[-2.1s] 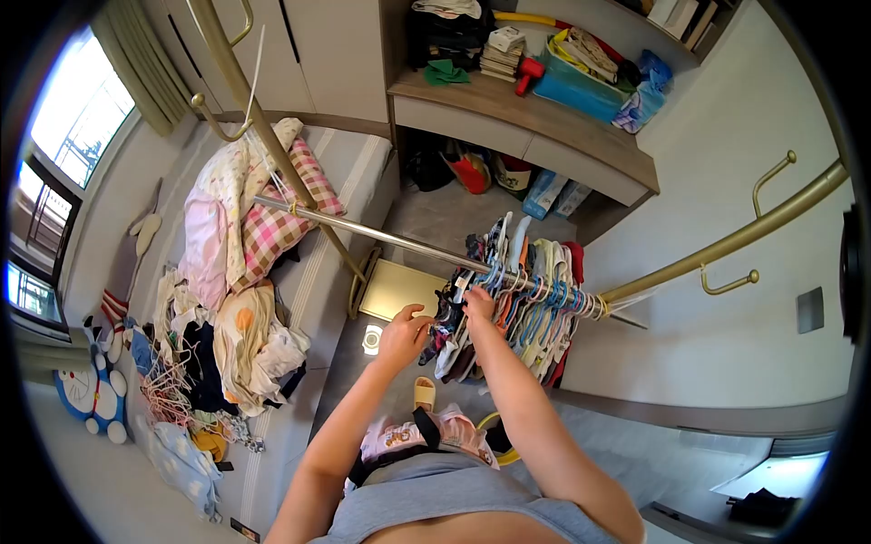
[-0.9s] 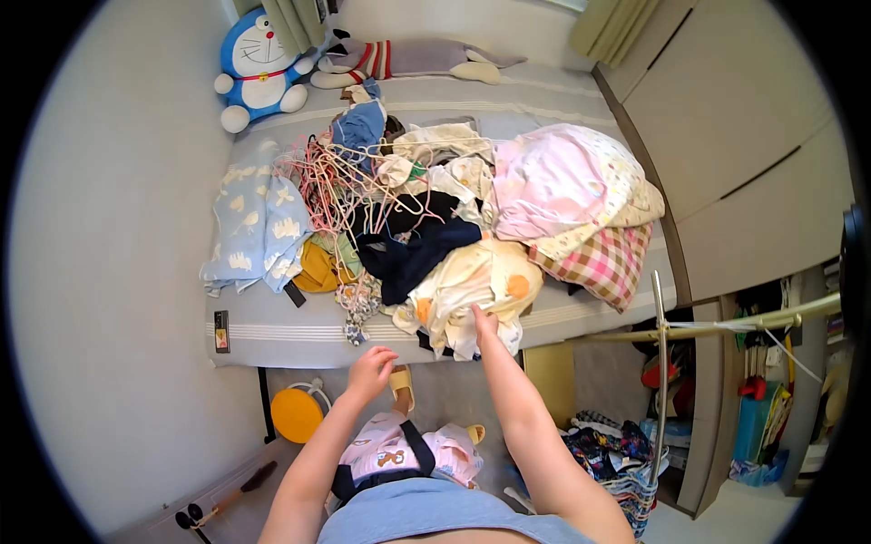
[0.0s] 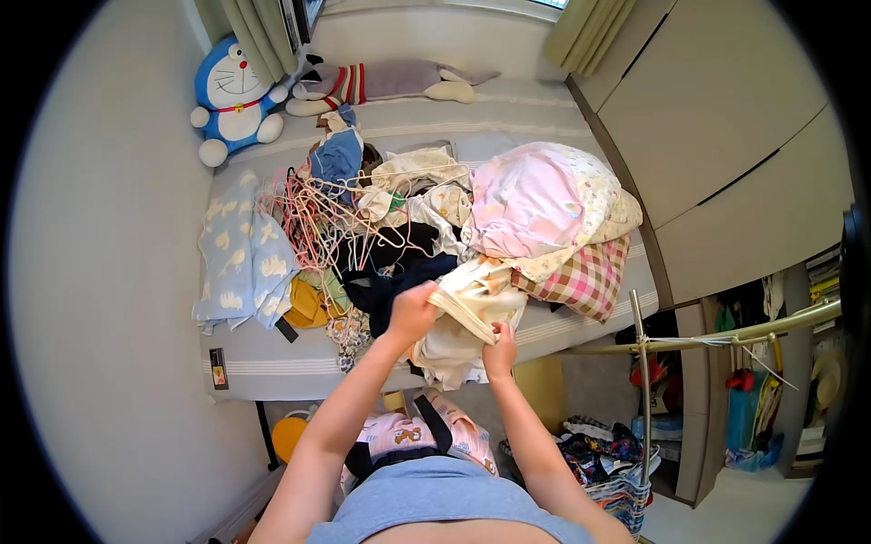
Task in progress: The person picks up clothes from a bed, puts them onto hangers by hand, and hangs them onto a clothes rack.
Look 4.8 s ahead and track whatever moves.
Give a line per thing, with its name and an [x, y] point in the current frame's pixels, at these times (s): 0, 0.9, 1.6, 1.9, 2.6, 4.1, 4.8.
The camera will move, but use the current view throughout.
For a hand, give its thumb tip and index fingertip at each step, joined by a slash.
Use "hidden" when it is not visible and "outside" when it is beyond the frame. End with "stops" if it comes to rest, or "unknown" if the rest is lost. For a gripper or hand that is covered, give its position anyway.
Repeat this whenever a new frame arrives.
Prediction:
cream garment with orange patches: [470, 306] [349, 352] [235, 319] [259, 314] [267, 311] [293, 345] [343, 408]
light pink plastic hanger: hidden hidden hidden hidden [319, 253] [311, 359] [389, 378]
left hand: [437, 293]/[437, 297] [333, 347]/[327, 321] [206, 297]/[205, 297] [224, 323]/[217, 320] [237, 327]/[240, 331] [241, 315]/[247, 308] [348, 387]/[344, 378]
right hand: [489, 335]/[494, 326] [337, 328]/[333, 327] [226, 314]/[227, 319] [270, 286]/[272, 292] [322, 280]/[328, 279] [343, 359]/[346, 360] [421, 370]/[427, 370]

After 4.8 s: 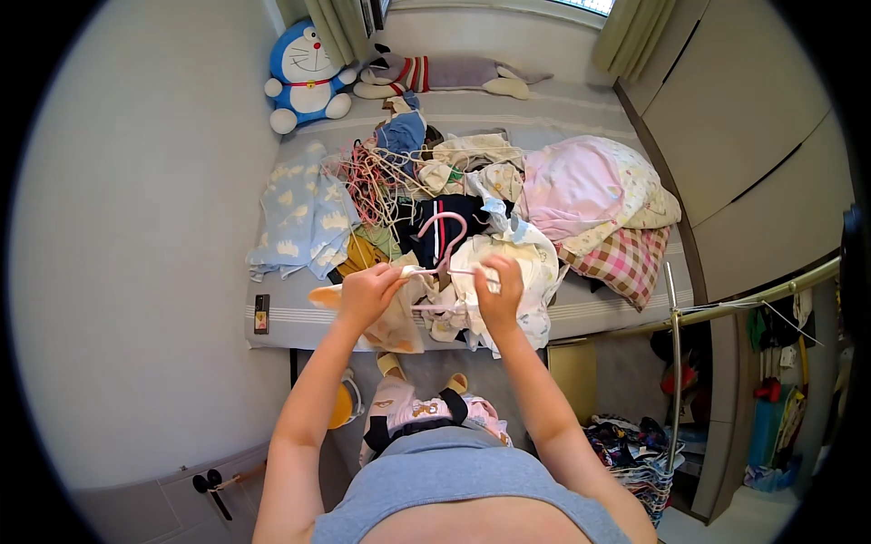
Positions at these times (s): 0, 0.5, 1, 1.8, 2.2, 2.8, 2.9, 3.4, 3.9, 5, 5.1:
cream garment with orange patches: [392, 313] [366, 310] [345, 301] [398, 297] [435, 334] [525, 412] [541, 418] [560, 413] [595, 419] [605, 440] [609, 437]
light pink plastic hanger: [444, 272] [394, 256] [299, 266] [357, 262] [451, 360] [581, 478] [598, 491] [605, 472] [646, 435] [650, 461] hidden
left hand: [405, 280]/[402, 272] [338, 281]/[335, 273] [244, 284]/[245, 278] [323, 265]/[325, 257] [403, 310]/[407, 305] [535, 378]/[541, 373] [534, 386]/[537, 380] [581, 413]/[596, 391] [624, 438]/[631, 431] [638, 453]/[639, 449] [633, 446]/[634, 441]
right hand: [474, 266]/[478, 266] [398, 290]/[410, 269] [402, 257]/[396, 257] [374, 333]/[380, 322] [456, 373]/[464, 372] [583, 483]/[584, 484] [598, 496]/[599, 496] [603, 478]/[603, 474] [633, 438]/[640, 432] [642, 460]/[634, 467] [641, 451]/[632, 459]

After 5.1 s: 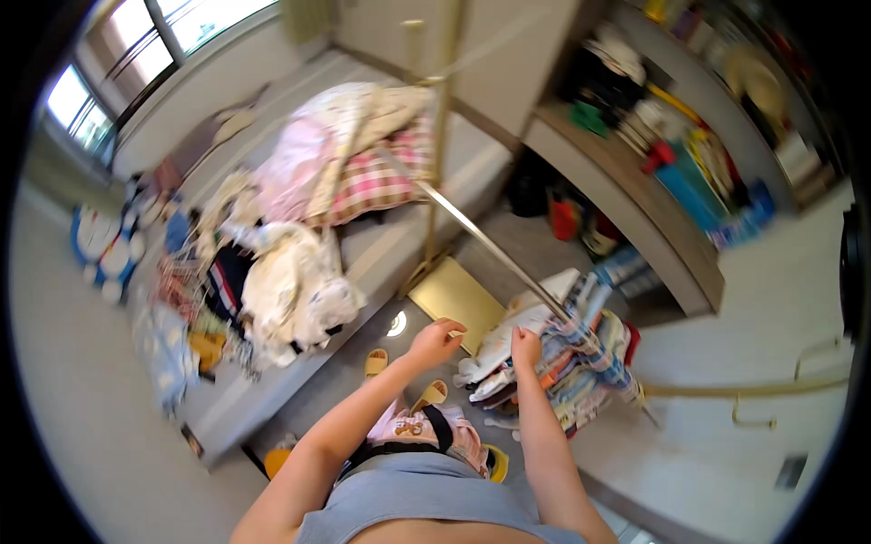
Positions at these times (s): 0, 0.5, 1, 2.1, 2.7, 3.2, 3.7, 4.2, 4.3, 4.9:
small ivory garment: [283, 286] [283, 286] [274, 280] [202, 331] [187, 337] [165, 340] [181, 340] [188, 344] [188, 345] [180, 336]
blue wire hanger: hidden hidden hidden hidden hidden hidden hidden [235, 297] [228, 296] [229, 280]
navy garment with red and white stripes: [229, 283] [229, 283] [229, 283] [229, 283] [229, 283] [229, 283] [251, 296] [272, 301] stops
left hand: [461, 339]/[463, 332] [303, 344]/[303, 339] [220, 362]/[222, 358] [185, 338]/[187, 340] [166, 366]/[159, 349] [159, 365]/[152, 356] [175, 360]/[167, 348] [184, 364]/[180, 354] [185, 366]/[181, 356] [176, 351]/[175, 340]
right hand: [516, 326]/[517, 340] [329, 307]/[333, 318] [271, 322]/[275, 312] [188, 326]/[191, 327] [181, 309]/[182, 310] [189, 320]/[189, 311] [242, 317]/[250, 312] [233, 300]/[239, 299] [226, 293]/[231, 298] [233, 269]/[232, 275]

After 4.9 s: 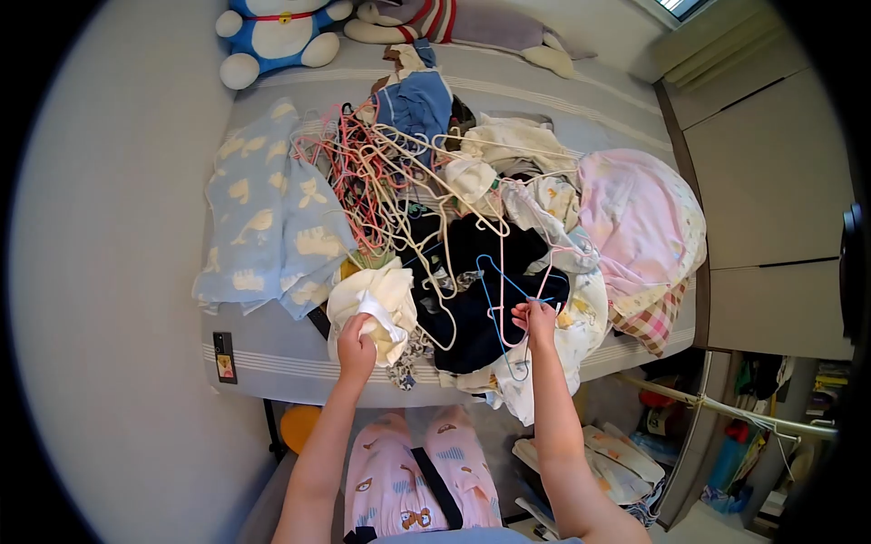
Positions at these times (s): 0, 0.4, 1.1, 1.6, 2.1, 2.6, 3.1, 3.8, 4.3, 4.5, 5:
small ivory garment: [373, 307] [450, 324] [601, 430] [666, 516] outside outside outside [664, 528] [659, 507] stops
blue wire hanger: [509, 299] [546, 322] [600, 344] [647, 415] [625, 456] [608, 491] [659, 509] [667, 522] [655, 500] [657, 495] [646, 497]
left hand: [362, 338]/[367, 316] [442, 344]/[450, 309] [602, 426]/[622, 401] [617, 450]/[606, 446] [560, 479]/[553, 474] [587, 500]/[602, 503] [644, 512]/[653, 511] [650, 485]/[653, 479] [664, 477]/[674, 471] [658, 488]/[663, 487] [651, 509]/[650, 513]
right hand: [530, 298]/[524, 302] [566, 342]/[558, 334] [591, 368]/[585, 361] [650, 409]/[657, 408] [531, 496]/[535, 491] [617, 503]/[621, 502] [647, 518]/[651, 513] [658, 533]/[656, 530] [647, 508]/[645, 503] [650, 499]/[649, 493] [642, 500]/[643, 497]

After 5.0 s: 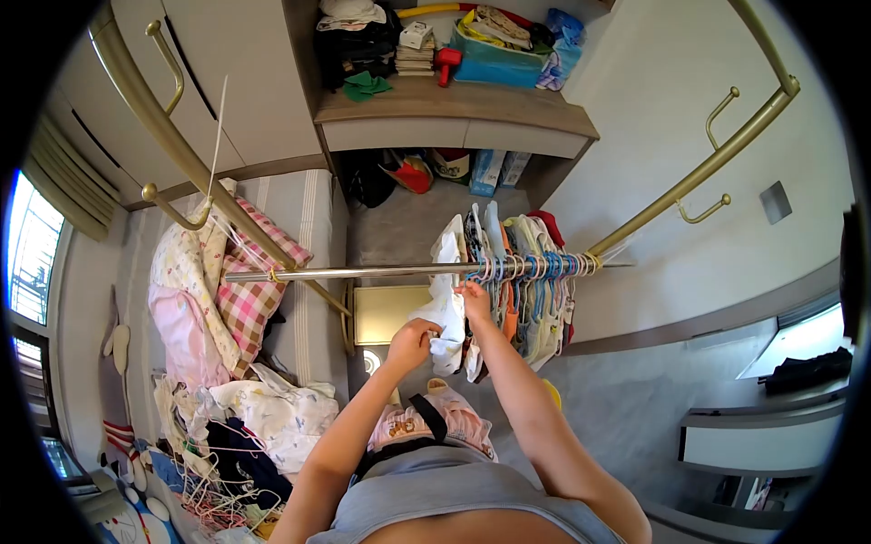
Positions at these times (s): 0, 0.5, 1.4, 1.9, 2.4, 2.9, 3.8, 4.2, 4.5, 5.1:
small ivory garment: [445, 306] [449, 299] [432, 287] stops
white garment with small prints: [302, 424] [302, 424] [302, 424] [284, 453] [222, 507] [255, 509] outside outside stops
bunch of white plastic hangers: [200, 507] [200, 507] [200, 507] [200, 507] [200, 507] [200, 507] [230, 502] [224, 510] [214, 491] [212, 477]
left hand: [425, 336]/[437, 331] [426, 340]/[434, 331] [307, 490]/[304, 483] [279, 511]/[275, 504] [234, 531]/[229, 529] [227, 531]/[222, 529] outside outside outside outside
right hand: [462, 288]/[458, 283] [468, 294]/[472, 296] [313, 437]/[317, 432] [267, 464]/[272, 465] [210, 500]/[209, 503] [231, 512]/[227, 514] [253, 497]/[251, 490] [243, 510]/[246, 507] [235, 495]/[230, 488] [232, 476]/[236, 472]

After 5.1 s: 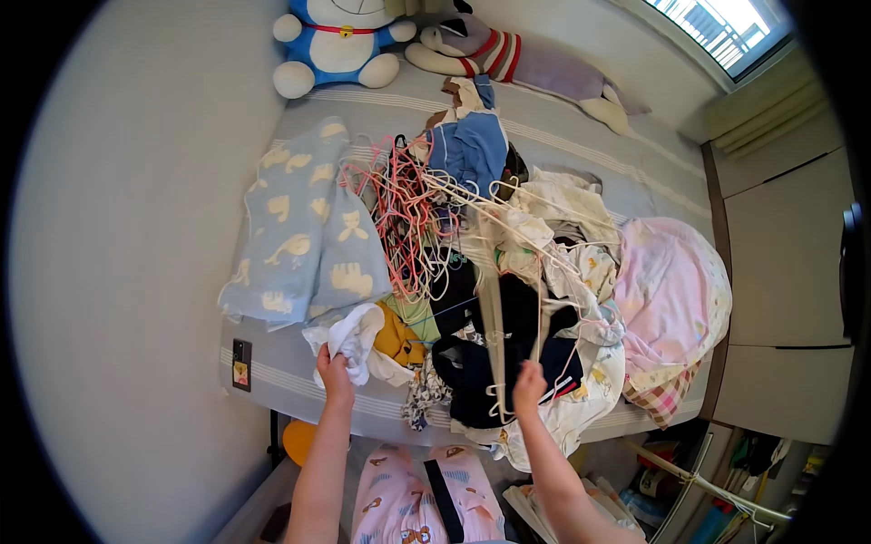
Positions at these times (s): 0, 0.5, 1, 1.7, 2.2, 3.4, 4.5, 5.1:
white garment with small prints: [351, 341] [345, 340] [340, 344] [369, 368] [367, 343] [344, 351] [289, 403] [266, 432]
bunch of white plastic hangers: [510, 299] [543, 303] stops
coral pink hanger: hidden [404, 236] [418, 264] [466, 352] [460, 367] stops
red wire hanger: hidden hidden hidden hidden hidden [501, 258] [486, 315] [357, 456]
left hand: [343, 355]/[341, 340] [342, 353]/[339, 336] [330, 361]/[328, 349] [353, 381]/[353, 362] [351, 349]/[352, 329] [322, 357]/[319, 339] [264, 397]/[264, 390] [219, 386]/[212, 363]
right hand: [528, 363]/[525, 364] [428, 296]/[438, 281] [445, 296]/[446, 293] [490, 418]/[486, 409] [460, 319]/[462, 305] [490, 318]/[497, 317] [473, 366]/[492, 358] [434, 494]/[431, 480]

